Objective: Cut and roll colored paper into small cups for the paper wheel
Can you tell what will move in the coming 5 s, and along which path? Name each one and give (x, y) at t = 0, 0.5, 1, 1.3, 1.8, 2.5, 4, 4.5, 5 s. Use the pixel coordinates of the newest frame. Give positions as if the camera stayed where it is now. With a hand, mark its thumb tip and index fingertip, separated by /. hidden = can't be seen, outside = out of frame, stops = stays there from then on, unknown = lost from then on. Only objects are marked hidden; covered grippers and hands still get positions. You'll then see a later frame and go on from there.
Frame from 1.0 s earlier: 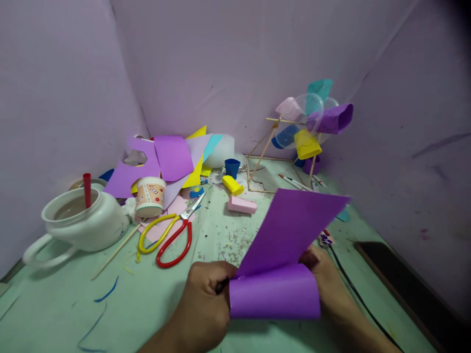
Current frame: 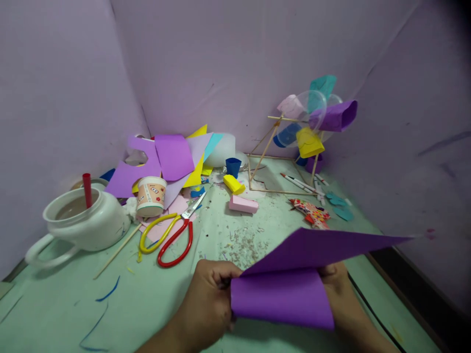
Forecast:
partly rolled purple paper sheet: (288, 277) (279, 253) (271, 248) (273, 253) (262, 260) (263, 248) (264, 250) (276, 239) (259, 255)
left hand: (244, 293)/(256, 306) (241, 287)/(246, 284) (246, 292)/(251, 274) (241, 281)/(241, 261) (262, 300)/(247, 288) (258, 294)/(250, 270) (266, 295)/(257, 264) (233, 252)/(245, 244) (262, 296)/(259, 261)
right hand: (286, 269)/(303, 288) (284, 271)/(296, 281) (286, 270)/(289, 274) (291, 270)/(304, 278) (285, 277)/(294, 283) (286, 273)/(295, 277) (291, 265)/(289, 270) (287, 256)/(274, 253) (274, 268)/(276, 275)

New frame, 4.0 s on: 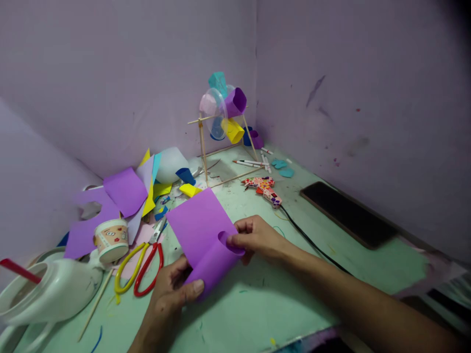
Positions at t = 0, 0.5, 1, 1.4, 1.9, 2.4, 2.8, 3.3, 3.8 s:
partly rolled purple paper sheet: (206, 243) (209, 230) (202, 250) (198, 243) (202, 242) (212, 232) (206, 241) (123, 225) (146, 227)
small pink paper cup: (182, 212) (182, 212) hidden hidden hidden hidden hidden (189, 208) (198, 215)
left hand: (204, 279)/(210, 255) (163, 261)/(182, 248) (197, 283)/(205, 254) (200, 277)/(201, 248) (204, 277)/(201, 251) (176, 260)/(189, 246) (192, 274)/(192, 253) (127, 254)/(119, 252) (141, 253)/(132, 250)
right hand: (229, 244)/(230, 248) (224, 239)/(220, 240) (216, 253)/(223, 257) (221, 231)/(223, 247) (222, 248)/(227, 250) (227, 241)/(233, 244) (219, 254)/(226, 254) (202, 209)/(203, 197) (210, 219)/(207, 202)

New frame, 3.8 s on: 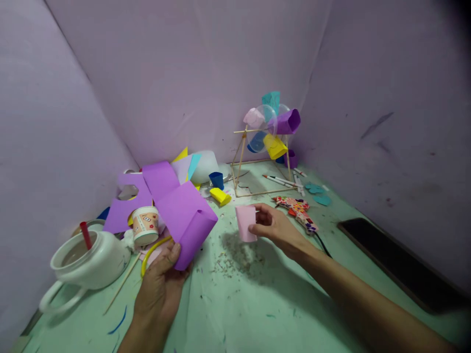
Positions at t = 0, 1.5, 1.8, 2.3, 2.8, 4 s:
partly rolled purple paper sheet: (188, 221) (203, 225) (202, 224) (200, 223) (201, 225) (213, 228)
small pink paper cup: (247, 223) (235, 264) (243, 263) (250, 255) (251, 254) (248, 252)
left hand: (180, 244)/(174, 240) (216, 256)/(206, 232) (218, 255)/(203, 228) (227, 259)/(208, 230) (225, 260)/(205, 231) (226, 260)/(215, 234)
right hand: (248, 229)/(243, 210) (233, 275)/(238, 241) (240, 277)/(240, 251) (245, 268)/(245, 242) (246, 267)/(246, 242) (244, 255)/(245, 246)

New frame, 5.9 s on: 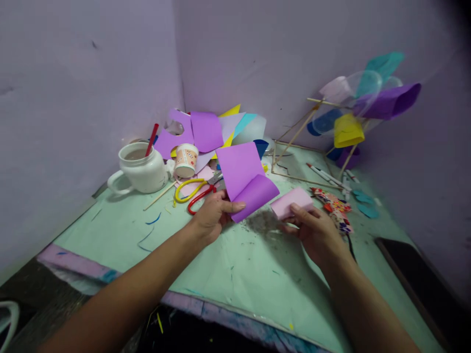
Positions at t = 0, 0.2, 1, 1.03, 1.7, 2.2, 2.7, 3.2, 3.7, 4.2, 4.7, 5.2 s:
partly rolled purple paper sheet: (246, 180) (258, 188) (280, 206) (279, 205) (271, 218) (292, 209) (294, 250) (274, 250) (277, 250) (274, 207) (270, 205) (257, 210)
small pink paper cup: (291, 204) (296, 195) (301, 193) (302, 193) (306, 191) stops
left hand: (249, 206)/(247, 193) (253, 215)/(251, 198) (267, 231)/(269, 212) (267, 230)/(269, 212) (260, 234)/(263, 205) (268, 230)/(267, 208) (255, 197)/(261, 200) (262, 223)/(260, 202) (260, 216)/(259, 212) (252, 204)/(248, 212) (217, 194)/(210, 183) (268, 215)/(255, 207)
right hand: (287, 206)/(284, 207) (293, 198)/(294, 198) (285, 220)/(284, 218) (285, 220)/(285, 219) (400, 211)/(323, 203) (334, 230)/(308, 211) (306, 224)/(306, 208) (292, 253)/(278, 237) (290, 239)/(287, 223) (286, 217)/(285, 229) (284, 217)/(290, 228) (277, 226)/(277, 230)

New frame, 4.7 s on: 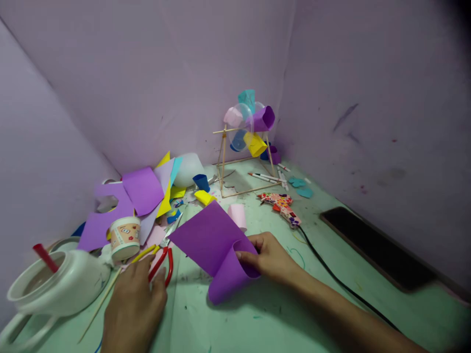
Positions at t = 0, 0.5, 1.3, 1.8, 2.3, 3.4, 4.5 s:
partly rolled purple paper sheet: (219, 251) (208, 264) (206, 271) (206, 268) (212, 261) (218, 247) (245, 213)
left hand: (165, 268)/(159, 255) (216, 268)/(212, 256) (216, 269)/(200, 251) (215, 267)/(205, 256) (199, 265)/(200, 264) (150, 278)/(151, 261) unknown
right hand: (235, 257)/(245, 265) (231, 273)/(234, 276) (229, 262)/(230, 265) (231, 263)/(238, 262) (236, 256)/(252, 249) (240, 245)/(263, 240) (261, 218)/(286, 216)

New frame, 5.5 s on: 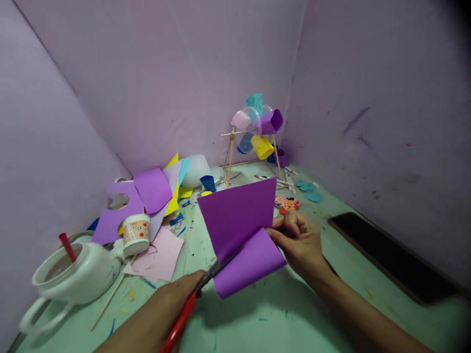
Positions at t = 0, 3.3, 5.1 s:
partly rolled purple paper sheet: (243, 235) (223, 255) (212, 255)
left hand: (191, 276)/(192, 262) (202, 296)/(204, 277) (196, 284)/(197, 267)
right hand: (265, 230)/(294, 237) (242, 252)/(247, 249) (243, 257)/(246, 263)

